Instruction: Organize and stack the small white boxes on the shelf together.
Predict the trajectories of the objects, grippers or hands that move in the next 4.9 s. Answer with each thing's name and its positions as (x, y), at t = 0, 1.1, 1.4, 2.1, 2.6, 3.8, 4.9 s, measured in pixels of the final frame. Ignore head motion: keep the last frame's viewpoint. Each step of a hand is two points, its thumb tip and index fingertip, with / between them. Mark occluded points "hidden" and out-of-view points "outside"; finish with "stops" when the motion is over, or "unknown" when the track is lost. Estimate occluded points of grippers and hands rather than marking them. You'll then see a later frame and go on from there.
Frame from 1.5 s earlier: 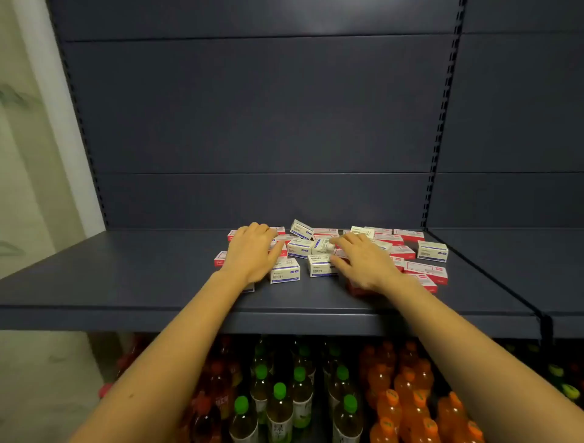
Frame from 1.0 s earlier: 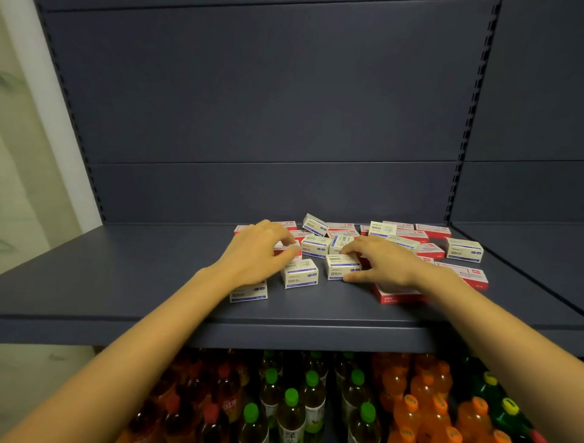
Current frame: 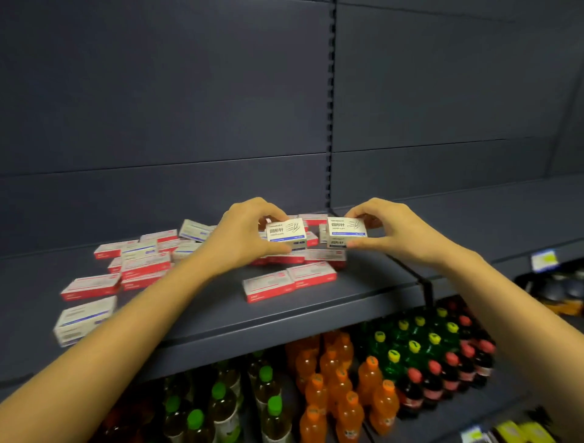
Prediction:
white box with blue stripe: (287, 234) (487, 223) (482, 222) (478, 227) stops
white box with blue stripe: (347, 231) (543, 219) (522, 216) (501, 219) stops
red and white box: (312, 273) (312, 273) (312, 273) (312, 273) hidden (317, 268) (580, 209)
red and white box: (326, 257) (326, 257) (326, 257) (326, 257) (326, 257) (358, 242) outside
left hand: (293, 246)/(289, 217) (498, 231)/(486, 213) (494, 227)/(479, 212) (464, 206)/(450, 202) (404, 237)/(384, 229) (322, 276)/(311, 255) (582, 216)/(562, 202)
right hand: (344, 243)/(343, 218) (550, 225)/(540, 208) (530, 221)/(519, 207) (504, 207)/(481, 194) (447, 224)/(422, 212) (369, 246)/(358, 225) outside

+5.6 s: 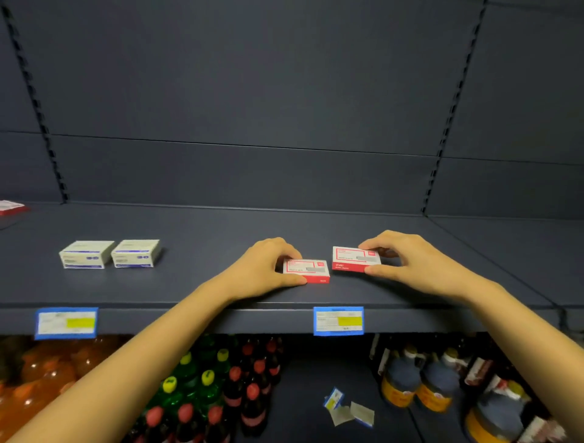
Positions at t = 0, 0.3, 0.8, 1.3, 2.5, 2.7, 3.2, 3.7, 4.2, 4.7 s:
red and white box: (356, 259) (366, 270) hidden hidden hidden hidden hidden (348, 271) stops
white box with blue stripe: outside outside outside outside outside outside outside outside (33, 263) (68, 278)
white box with blue stripe: outside outside outside outside outside outside outside outside (84, 250) (103, 270)
left hand: (307, 276)/(306, 258) (316, 277)/(313, 259) (179, 248)/(168, 235) outside outside outside outside outside outside/(23, 248) (44, 287)/(60, 261)
right hand: (362, 270)/(356, 247) (372, 279)/(361, 259) (255, 243)/(240, 224) outside outside outside outside outside (56, 266)/(83, 237) (85, 283)/(101, 253)

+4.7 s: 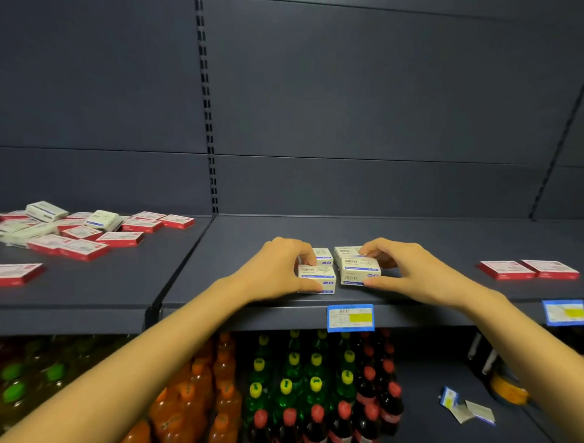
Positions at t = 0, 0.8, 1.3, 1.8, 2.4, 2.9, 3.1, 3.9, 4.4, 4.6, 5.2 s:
red and white box: (16, 273) (16, 273) (16, 273) (15, 276) (139, 250) (328, 278) (404, 284) (506, 257) (504, 265) (507, 264) (516, 263)
red and white box: (84, 248) (84, 248) (84, 248) (89, 243) (195, 253) (403, 304) (497, 322) outside (553, 258) stops
left hand: (324, 286)/(315, 264) (61, 246)/(67, 244) outside outside/(6, 265) (108, 257)/(124, 237) (311, 290)/(314, 262) (400, 299)/(392, 270) (521, 259)/(499, 245) (524, 267)/(505, 253) (516, 258)/(493, 244) (396, 279)/(363, 270)
right hand: (361, 281)/(356, 256) (176, 248)/(171, 229) (65, 253)/(83, 251) (61, 248)/(92, 232) (173, 257)/(196, 236) (394, 318)/(406, 285) (493, 337)/(500, 300) outside (570, 263)/(551, 247) (567, 258)/(541, 237) (461, 268)/(429, 246)

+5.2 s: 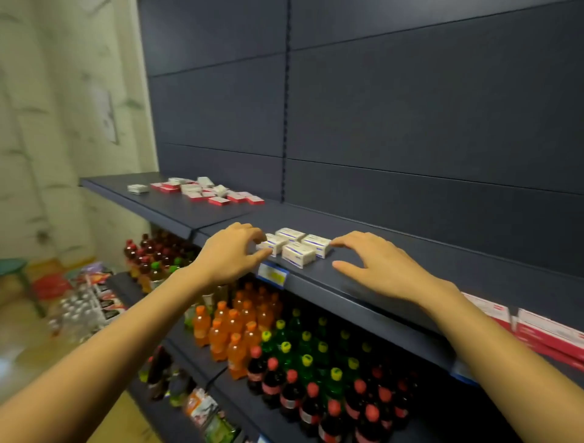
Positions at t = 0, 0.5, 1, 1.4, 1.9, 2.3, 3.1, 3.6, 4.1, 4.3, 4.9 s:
red and white box: (194, 196) (194, 196) (194, 196) (194, 196) (194, 196) (194, 198) (203, 195) (240, 233) (334, 278) (391, 296) (458, 327)
red and white box: (219, 201) (219, 201) (219, 201) (219, 201) (220, 201) (213, 200) (212, 213) (258, 265) (382, 341) (458, 364) (541, 361)
left hand: (274, 245)/(267, 236) (146, 226)/(146, 217) (132, 208)/(135, 204) (160, 196)/(165, 193) (180, 189)/(188, 183) (187, 196)/(197, 193) (194, 198)/(208, 191) (227, 235)/(250, 223) (321, 282)/(345, 265) (377, 300)/(401, 283) (456, 335)/(459, 307)
right hand: (331, 258)/(325, 236) (186, 228)/(189, 212) (159, 212)/(167, 202) (193, 198)/(200, 193) (211, 200)/(224, 198) (203, 197)/(218, 192) (202, 213)/(219, 208) (242, 265)/(270, 258) (362, 339)/(401, 326) (436, 360)/(477, 349) (526, 362)/(549, 336)

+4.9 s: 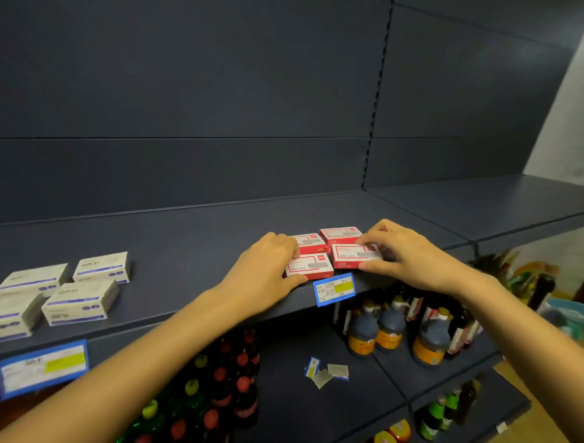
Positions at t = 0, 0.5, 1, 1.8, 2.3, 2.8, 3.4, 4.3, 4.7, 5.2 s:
white box with blue stripe: outside outside outside outside outside outside outside outside outside (11, 294)
left hand: (313, 272)/(301, 250) (286, 252)/(273, 248) (69, 310)/(47, 308) unknown
right hand: (355, 262)/(350, 237) (348, 247)/(338, 222) (170, 279)/(146, 257) outside outside outside outside outside outside outside

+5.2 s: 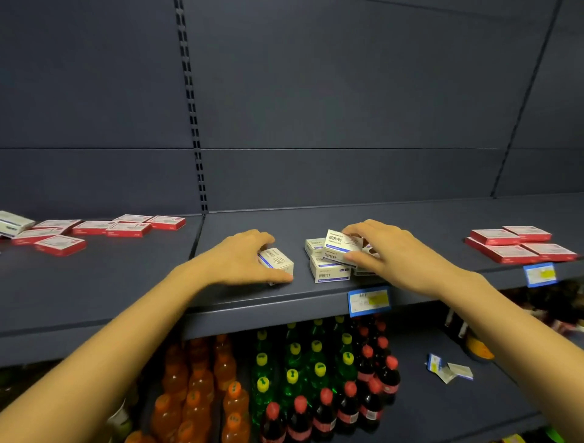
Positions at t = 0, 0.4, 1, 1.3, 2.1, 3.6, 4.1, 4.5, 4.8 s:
white box with blue stripe: outside outside outside outside outside outside (154, 231) (313, 253) (392, 247)
white box with blue stripe: (13, 224) (13, 224) (13, 224) (13, 224) (13, 224) (88, 226) (246, 252) (400, 286) (468, 276)
left hand: (289, 275)/(280, 241) (279, 273)/(284, 250) (210, 248)/(198, 237) (73, 287)/(56, 272) outside outside (134, 237)/(154, 218) (304, 263)/(313, 237) (392, 252)/(390, 229)
right hand: (342, 252)/(337, 231) (342, 246)/(330, 231) (279, 234)/(259, 213) (176, 257)/(158, 234) outside outside/(38, 219) (188, 271)/(220, 247) (382, 310)/(399, 274) (469, 295)/(478, 260)

